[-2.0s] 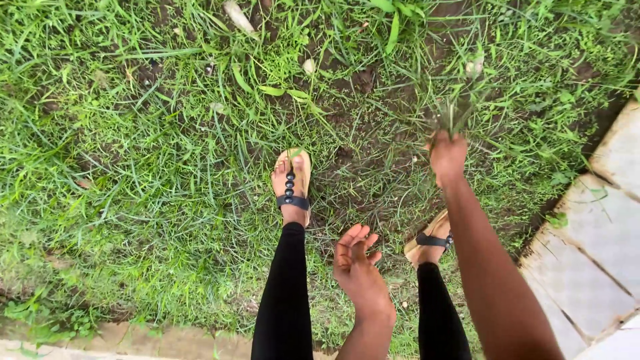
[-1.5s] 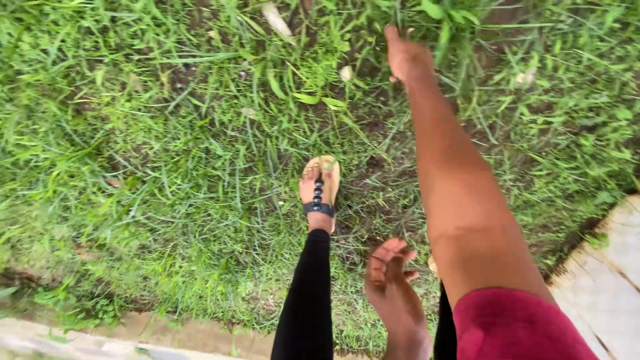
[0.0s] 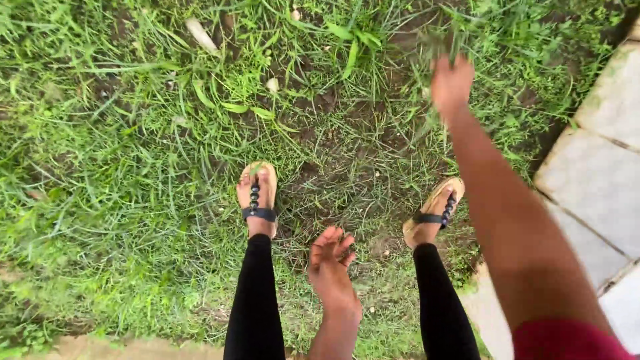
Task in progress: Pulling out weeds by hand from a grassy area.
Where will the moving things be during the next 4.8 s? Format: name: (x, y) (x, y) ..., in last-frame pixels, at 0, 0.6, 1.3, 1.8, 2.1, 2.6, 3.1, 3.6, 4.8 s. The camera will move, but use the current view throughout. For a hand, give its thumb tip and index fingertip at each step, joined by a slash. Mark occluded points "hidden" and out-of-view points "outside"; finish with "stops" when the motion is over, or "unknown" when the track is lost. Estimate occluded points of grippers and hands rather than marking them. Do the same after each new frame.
bunch of grass weeds: (446, 52) (376, 19) (438, 40) (392, 26) (380, 36) (429, 50) (415, 128) (362, 134) (427, 117)
left hand: (328, 238)/(333, 230) (315, 204)/(321, 200) (356, 226)/(360, 217) (357, 223)/(366, 214) (359, 219)/(367, 211) (351, 218)/(358, 210) stops
right hand: (441, 50)/(431, 63) (367, 34)/(388, 27) (433, 49)/(420, 60) (367, 33)/(384, 43) (364, 46)/(368, 55) (417, 55)/(415, 64) (402, 141)/(401, 135) (350, 131)/(342, 135) (408, 113)/(414, 119)

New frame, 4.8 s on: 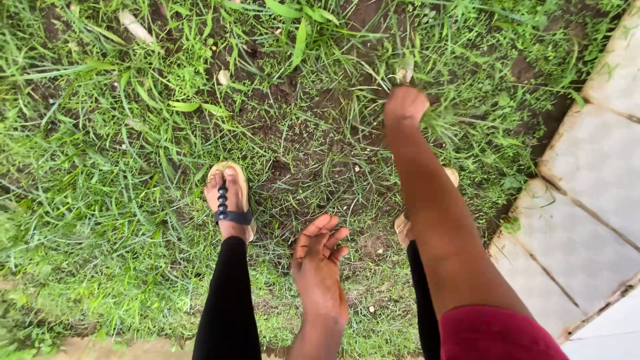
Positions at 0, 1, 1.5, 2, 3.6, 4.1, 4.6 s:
bunch of grass weeds: (420, 100) (375, 170) outside hidden hidden hidden hidden
bunch of weeds with a dry stalk: hidden hidden hidden hidden (357, 146) outside outside
left hand: (320, 229)/(326, 218) (302, 235)/(301, 224) (308, 232)/(309, 221) (317, 228)/(320, 216) (330, 223)/(339, 217) (354, 280)/(359, 272) unknown
right hand: (399, 97)/(405, 103) (359, 188)/(356, 187) outside unknown

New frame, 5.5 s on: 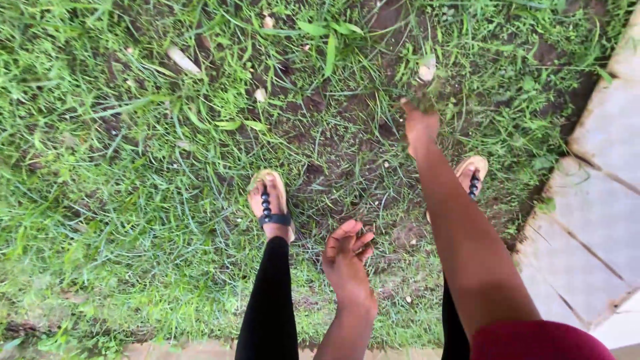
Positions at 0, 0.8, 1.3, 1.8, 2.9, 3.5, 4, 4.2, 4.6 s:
bunch of weeds with a dry stalk: (424, 98) (384, 125) (439, 127) (427, 90) (439, 95) (437, 104) (401, 42) (408, 47) (411, 73)
left hand: (347, 231)/(353, 224) (339, 233)/(343, 226) (327, 250)/(334, 244) (343, 227)/(350, 221) (375, 218)/(383, 213) (381, 216)/(388, 208) (374, 212)/(384, 205) (372, 213)/(383, 205) (360, 212)/(369, 205)
right hand: (407, 98)/(408, 109) (381, 132)/(379, 142) (438, 138)/(434, 121) (423, 104)/(433, 104) (432, 103)/(449, 105) (431, 101)/(425, 103) (398, 53)/(411, 49) (407, 68)/(417, 69) (406, 77)/(402, 79)

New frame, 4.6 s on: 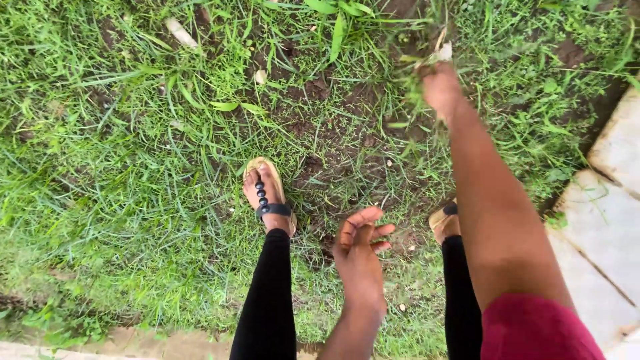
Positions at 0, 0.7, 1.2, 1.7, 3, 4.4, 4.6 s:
bunch of weeds with a dry stalk: (428, 70) (422, 70) (384, 82) (412, 139) (442, 116) (406, 135) (421, 140)
left hand: (365, 221)/(376, 214) (358, 223)/(366, 216) (355, 222)/(365, 215) (340, 226)/(348, 219) (328, 237)/(335, 231) (366, 135)/(364, 136) (377, 135)/(374, 146)
right hand: (423, 74)/(418, 76) (414, 70)/(410, 77) (376, 83)/(389, 96) (412, 138)/(402, 139) (435, 92)/(432, 106) (398, 157)/(401, 147) (406, 153)/(401, 156)

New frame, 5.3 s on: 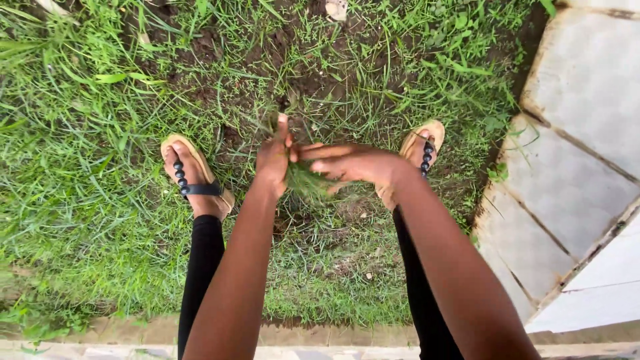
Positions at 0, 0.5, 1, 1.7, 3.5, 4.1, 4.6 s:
bunch of weeds with a dry stalk: (296, 168) (261, 148) (245, 181) (236, 205) outside hidden hidden
left hand: (278, 117)/(288, 143) (272, 98)/(269, 117) (246, 138)/(248, 148) (236, 170)/(238, 175) (270, 251)/(278, 234) (273, 233)/(284, 223) (264, 222)/(270, 210)
right hand: (315, 156)/(307, 153) (370, 82)/(391, 99) (402, 92)/(391, 92) (298, 161)/(302, 161) (425, 18)/outside (432, 53)/(447, 30) (303, 147)/(316, 152)

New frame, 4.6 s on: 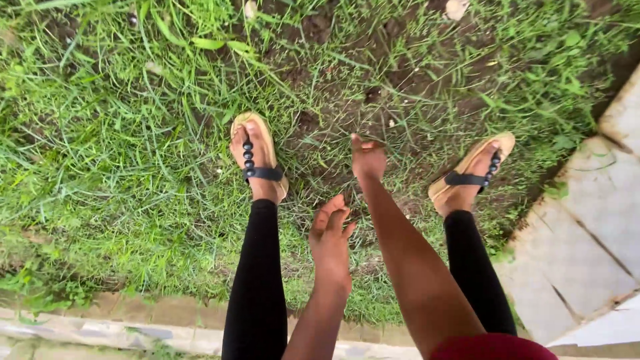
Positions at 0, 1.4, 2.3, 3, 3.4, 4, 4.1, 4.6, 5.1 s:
small tuft of grass weeds: (368, 142) (363, 137) (476, 81) (390, 75) (404, 70) (436, 111) (425, 118) (423, 132) (401, 96)
left hand: (341, 209)/(340, 198) (348, 201)/(351, 191) (361, 205)/(364, 192) (361, 202)/(368, 191) (357, 202)/(365, 191) (363, 205)/(372, 195) (366, 205)/(377, 193) (353, 186)/(361, 176) (337, 183)/(346, 170)
right hand: (355, 139)/(365, 147) (350, 131)/(368, 141) (464, 87)/(461, 92) (370, 85)/(393, 90) (403, 81)/(401, 87) (424, 118)/(440, 124) (406, 123)/(431, 133) (415, 141)/(412, 146) (392, 94)/(385, 119)

